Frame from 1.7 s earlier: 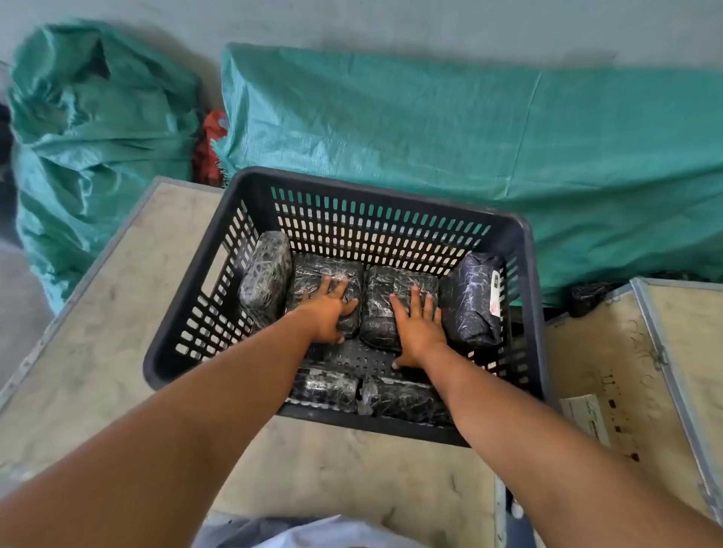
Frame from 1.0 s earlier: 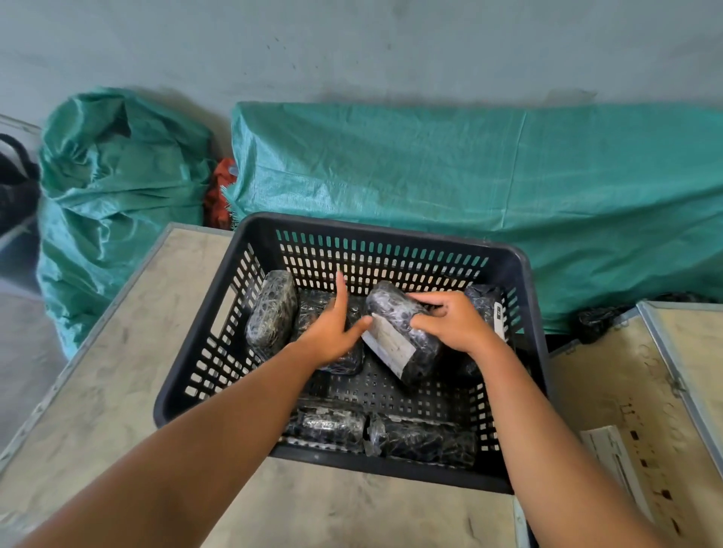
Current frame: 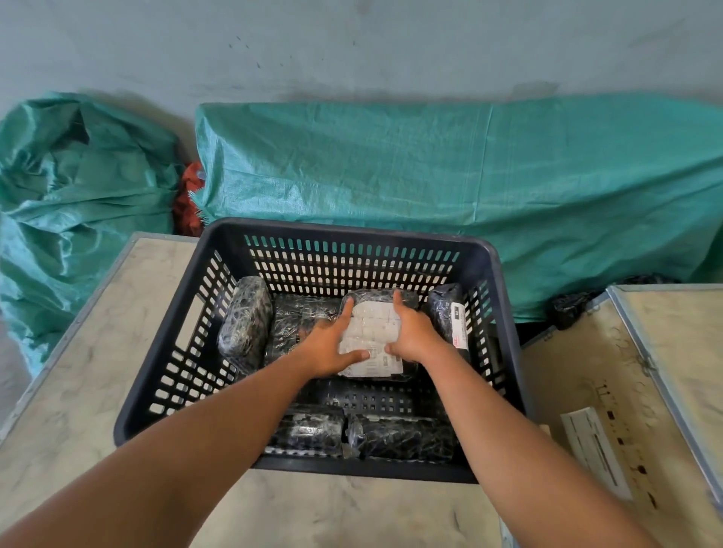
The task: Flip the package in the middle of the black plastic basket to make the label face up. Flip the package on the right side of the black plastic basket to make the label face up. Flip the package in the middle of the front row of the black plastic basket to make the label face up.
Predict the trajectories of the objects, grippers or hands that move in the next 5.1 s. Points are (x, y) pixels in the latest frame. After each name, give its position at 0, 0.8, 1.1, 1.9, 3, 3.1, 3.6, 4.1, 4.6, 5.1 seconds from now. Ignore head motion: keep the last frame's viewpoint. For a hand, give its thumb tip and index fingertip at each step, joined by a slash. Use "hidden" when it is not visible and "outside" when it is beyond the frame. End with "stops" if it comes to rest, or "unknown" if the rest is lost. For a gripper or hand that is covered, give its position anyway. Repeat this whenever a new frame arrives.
black wrapped package with white label: (377, 334) (377, 357) (377, 357) (377, 357) hidden hidden hidden hidden hidden hidden
black package with red-printed label: (448, 320) (438, 329) (426, 330) (407, 310) (384, 327) (384, 327) (392, 343) (390, 383) stops
plastic-wrapped package with large label: (402, 437) (402, 437) (402, 437) (402, 437) (402, 437) (402, 437) (402, 437) (398, 423) (393, 400) (408, 341)
left hand: (370, 353)/(349, 297) (362, 378)/(358, 320) (363, 380)/(357, 320) (406, 318)/(362, 237) (370, 369)/(359, 300) (369, 367)/(359, 298) (386, 336)/(383, 298) (374, 433)/(393, 389) (362, 390)/(384, 359) (369, 338)/(391, 291)
right hand: (387, 352)/(397, 288) (413, 295)/(423, 269) (407, 330)/(428, 283) (437, 245)/(448, 231) (385, 354)/(404, 300) (386, 353)/(404, 299) (415, 355)/(414, 306) (413, 431)/(403, 426) (413, 390)/(397, 385) (434, 308)/(422, 299)

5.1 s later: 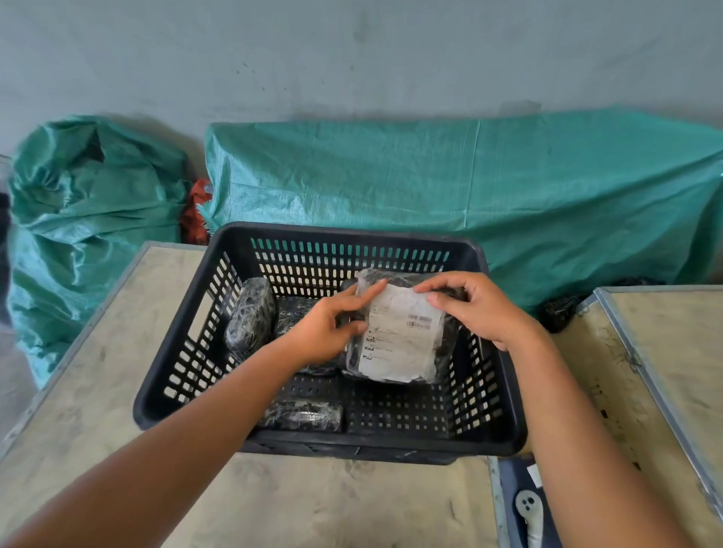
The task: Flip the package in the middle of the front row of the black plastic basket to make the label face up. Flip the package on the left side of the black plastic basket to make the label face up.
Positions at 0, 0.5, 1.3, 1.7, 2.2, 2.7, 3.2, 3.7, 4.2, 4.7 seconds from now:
plastic-wrapped package with large label: (401, 328) (386, 291) (380, 306) (383, 308) stops
plastic-wrapped package with creased label: (302, 329) (302, 329) (302, 329) (302, 329) (302, 329) (299, 338) (300, 331) (285, 323) (283, 321) (284, 333)
left hand: (366, 326)/(385, 281) (351, 288)/(363, 258) (369, 348)/(359, 283) (368, 351)/(356, 285) (245, 318)/(243, 285) (199, 342)/(194, 293) (197, 339)/(196, 293) (192, 337)/(194, 291) (192, 333)/(196, 293) (254, 340)/(251, 274)
right hand: (424, 298)/(413, 288) (394, 331)/(401, 267) (381, 347)/(401, 288) (382, 350)/(404, 292) (378, 315)/(391, 284) (284, 352)/(290, 311) (308, 377)/(280, 327) (294, 343)/(273, 313) (298, 298)/(273, 271) (321, 280)/(295, 255)

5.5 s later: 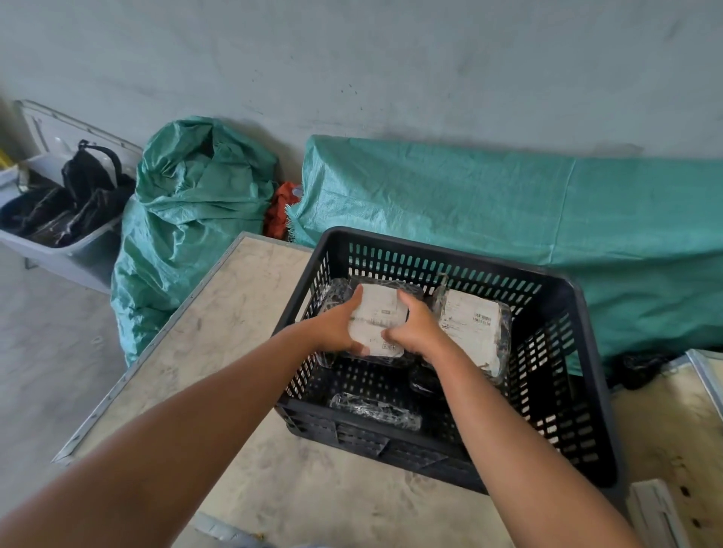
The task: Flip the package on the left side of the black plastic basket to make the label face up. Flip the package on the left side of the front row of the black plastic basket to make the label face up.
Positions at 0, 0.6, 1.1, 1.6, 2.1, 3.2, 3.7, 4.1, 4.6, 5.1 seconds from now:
plastic-wrapped package with creased label: (378, 321) (385, 326) (382, 336) (380, 338) (376, 360) stops
plastic-wrapped package with white label: (332, 311) (332, 311) (332, 311) (335, 313) (329, 319) (379, 329) (399, 297) (388, 300) (378, 319) (378, 320)
left hand: (362, 354)/(357, 283) (358, 360)/(361, 308) (349, 344)/(354, 327) (371, 319)/(368, 291) (303, 332)/(304, 288) (327, 304)/(336, 276) (367, 295)/(375, 273) (366, 298)/(372, 277) (361, 346)/(353, 302) (356, 356)/(356, 303)
right hand: (387, 339)/(397, 292) (394, 345)/(400, 300) (400, 357)/(410, 330) (379, 352)/(392, 330) (310, 338)/(324, 306) (408, 316)/(400, 279) (449, 256)/(448, 235) (386, 329)/(408, 276) (378, 361)/(400, 302) (376, 356)/(402, 304)

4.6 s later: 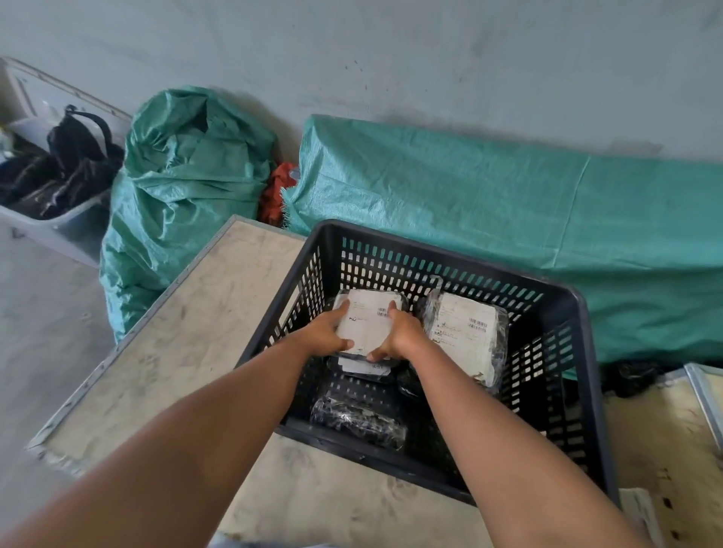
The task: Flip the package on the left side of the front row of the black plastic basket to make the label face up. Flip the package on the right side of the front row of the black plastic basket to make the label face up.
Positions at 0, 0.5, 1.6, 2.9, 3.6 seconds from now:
plastic-wrapped package with white label: (368, 322) (368, 323) (367, 357) stops
plastic-wrapped package with white label: (359, 420) (359, 420) (362, 418) (374, 321) (378, 306)
left hand: (349, 347)/(344, 299) (344, 356)/(347, 300) (335, 422)/(359, 401) (349, 313)/(357, 281) (365, 353)/(354, 277)
right hand: (366, 363)/(394, 301) (364, 358)/(395, 303) (389, 442)/(379, 427) (380, 377)/(410, 297) (371, 351)/(408, 297)

